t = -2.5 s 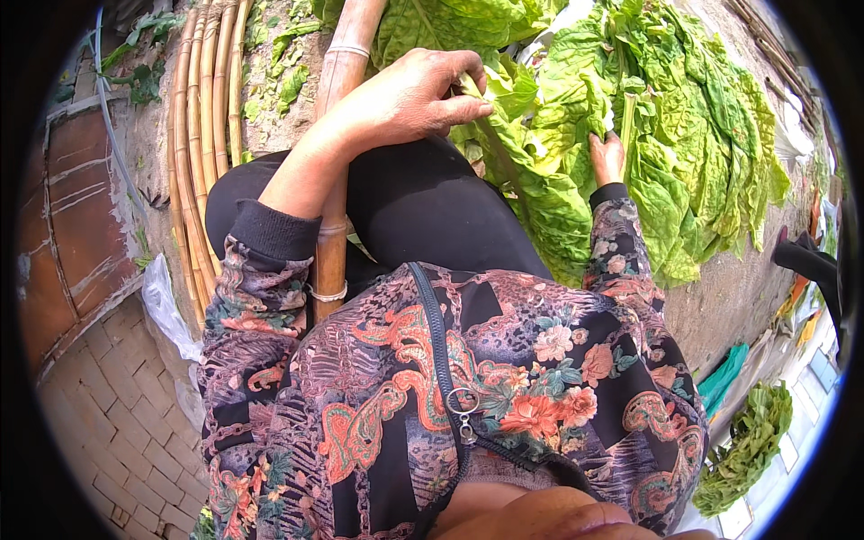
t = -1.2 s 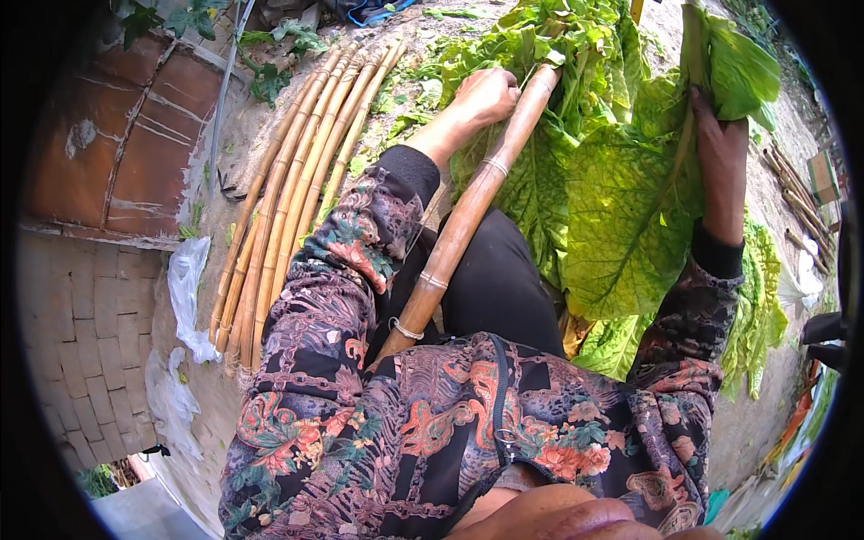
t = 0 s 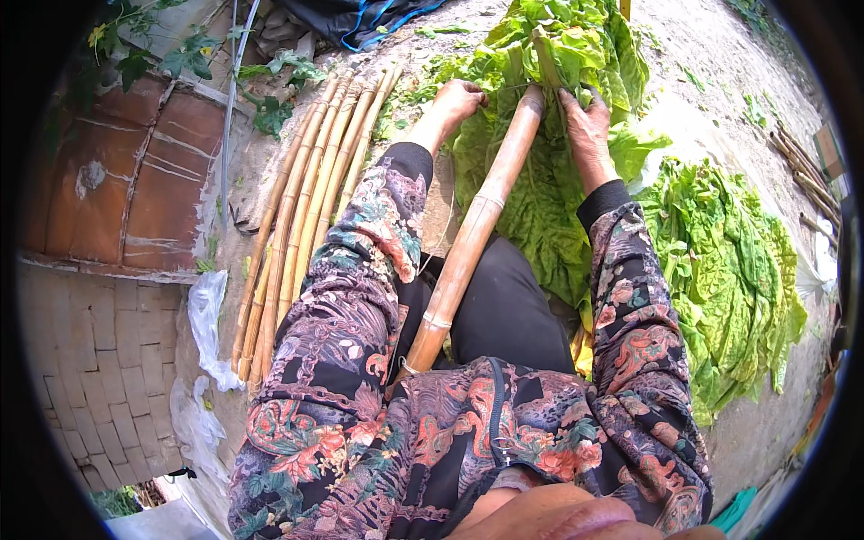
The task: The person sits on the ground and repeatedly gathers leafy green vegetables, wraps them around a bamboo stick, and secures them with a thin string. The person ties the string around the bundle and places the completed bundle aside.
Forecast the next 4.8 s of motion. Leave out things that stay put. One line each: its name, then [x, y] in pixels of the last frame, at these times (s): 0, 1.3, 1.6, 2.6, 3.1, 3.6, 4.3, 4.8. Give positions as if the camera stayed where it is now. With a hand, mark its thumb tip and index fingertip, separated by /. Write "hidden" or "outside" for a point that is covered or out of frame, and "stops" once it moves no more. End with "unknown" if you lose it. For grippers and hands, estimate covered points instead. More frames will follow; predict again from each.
thin white string: hidden [545, 140] [553, 129] [555, 145] [437, 280] [394, 310] [565, 136] [568, 135]
large green leaf: [556, 202] [565, 224] [565, 224] hidden hidden hidden hidden hidden
large green leaf: hidden [637, 340] [632, 322] [601, 285] [575, 227] [600, 203] [595, 263] [595, 263]
left hand: [484, 97]/[486, 102] [540, 158]/[538, 155] [566, 183]/[557, 157] [563, 218]/[557, 194] [462, 193]/[463, 196] [550, 136]/[548, 130] [566, 162]/[569, 146] [571, 162]/[572, 146]
right hand: [561, 91]/[573, 82] [657, 309]/[665, 310] [647, 297]/[655, 291] [600, 255]/[592, 229] [531, 177]/[527, 162] [528, 124]/[518, 126] [641, 317]/[649, 316] [633, 331]/[642, 325]

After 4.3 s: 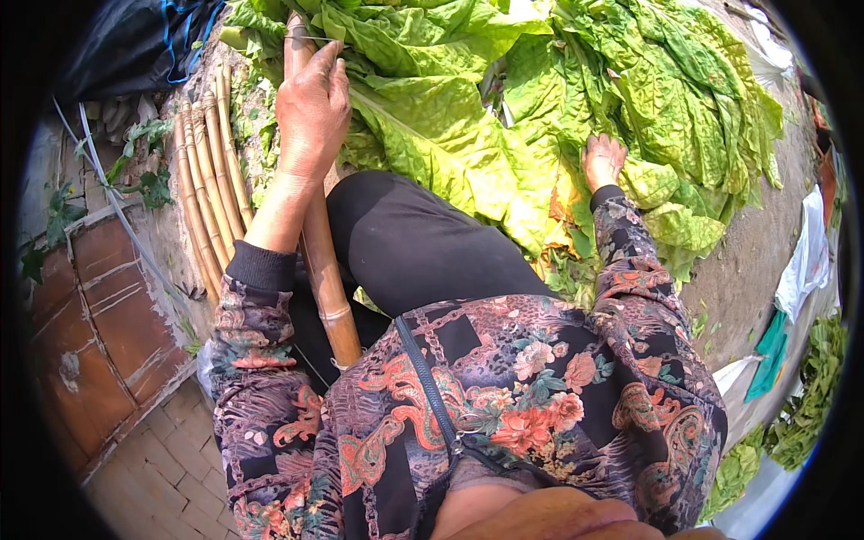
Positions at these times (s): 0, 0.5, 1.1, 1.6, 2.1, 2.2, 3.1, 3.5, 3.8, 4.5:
thin white string: [321, 39] [328, 34] [324, 36] [337, 31] [337, 42] [337, 51] [302, 110] [315, 100] [288, 139] [379, 129]
large green leaf: [574, 121] [572, 137] [528, 163] [543, 94] [406, 138] [413, 168] [415, 125] [423, 116] [440, 100] [421, 119]
left hand: [339, 60]/[336, 42] [347, 56]/[344, 39] [392, 74]/[348, 43] [380, 76]/[381, 36] [404, 89]/[396, 68] [386, 99]/[374, 96] outside [303, 116]/[297, 114] [279, 151]/[280, 161] [415, 191]/[415, 190]
right hand: [584, 152]/[593, 147] [581, 170]/[587, 160] [521, 109]/[528, 88] outside [427, 146]/[427, 103] [439, 128]/[426, 93] [377, 30]/[350, 16] [386, 49]/[394, 9] [355, 114]/[370, 67] [590, 151]/[594, 146]

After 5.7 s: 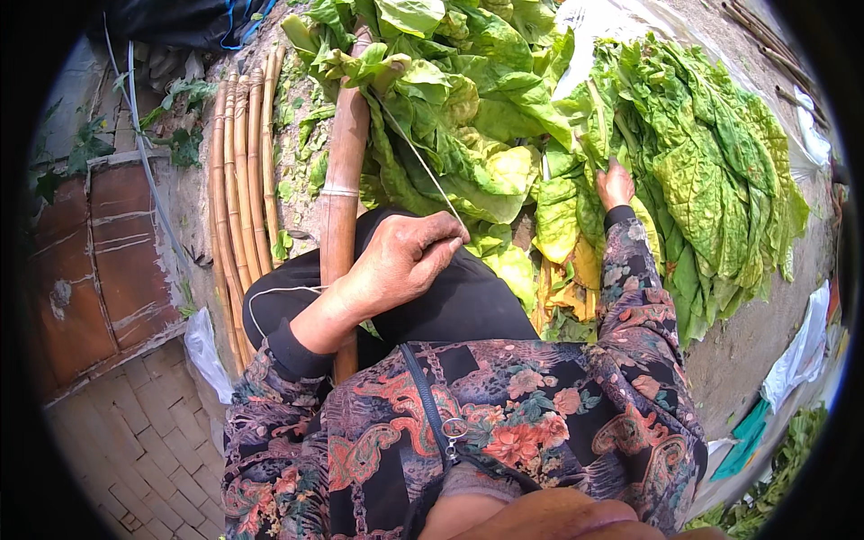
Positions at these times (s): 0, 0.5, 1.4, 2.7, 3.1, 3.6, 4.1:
thin white string: [425, 169] [328, 232] [416, 92] [344, 272] [317, 281] [407, 126] [405, 124]
bunch of green leaves: [601, 182] [522, 187] [552, 166] [485, 126] [519, 125] [482, 180] [482, 180]
stack of green leaves: [709, 162] [709, 162] [709, 162] [709, 162] [709, 162] [709, 162] [743, 211]
left hand: [456, 243]/[459, 239] [476, 172]/[471, 164] [463, 184]/[475, 161] [377, 143]/[378, 142] [446, 117]/[434, 120] [403, 164]/[416, 147] [405, 158]/[412, 143]
right hand: [600, 170]/[610, 164] [514, 282]/[533, 225] [530, 155]/[514, 137] [435, 143]/[423, 129] [431, 93]/[422, 89] [657, 226]/[700, 201] [707, 280]/[727, 249]

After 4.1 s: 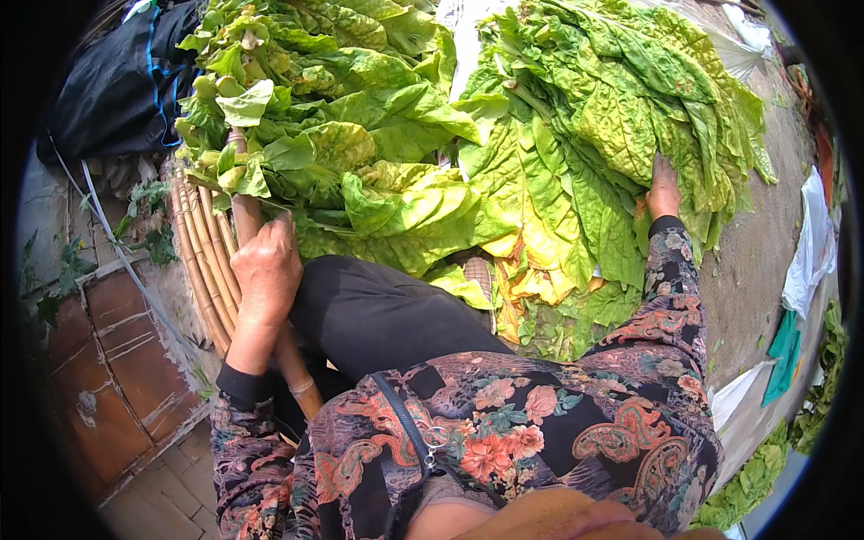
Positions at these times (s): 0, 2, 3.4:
thin white string: [274, 205] [277, 189] [265, 184]
stack of green leaves: [648, 108] [582, 182] [587, 219]
left hand: [286, 232]/[285, 217] [296, 204]/[286, 201] [289, 192]/[285, 184]
right hand: [654, 193]/[659, 153] [576, 184]/[606, 162] [685, 238]/[690, 228]

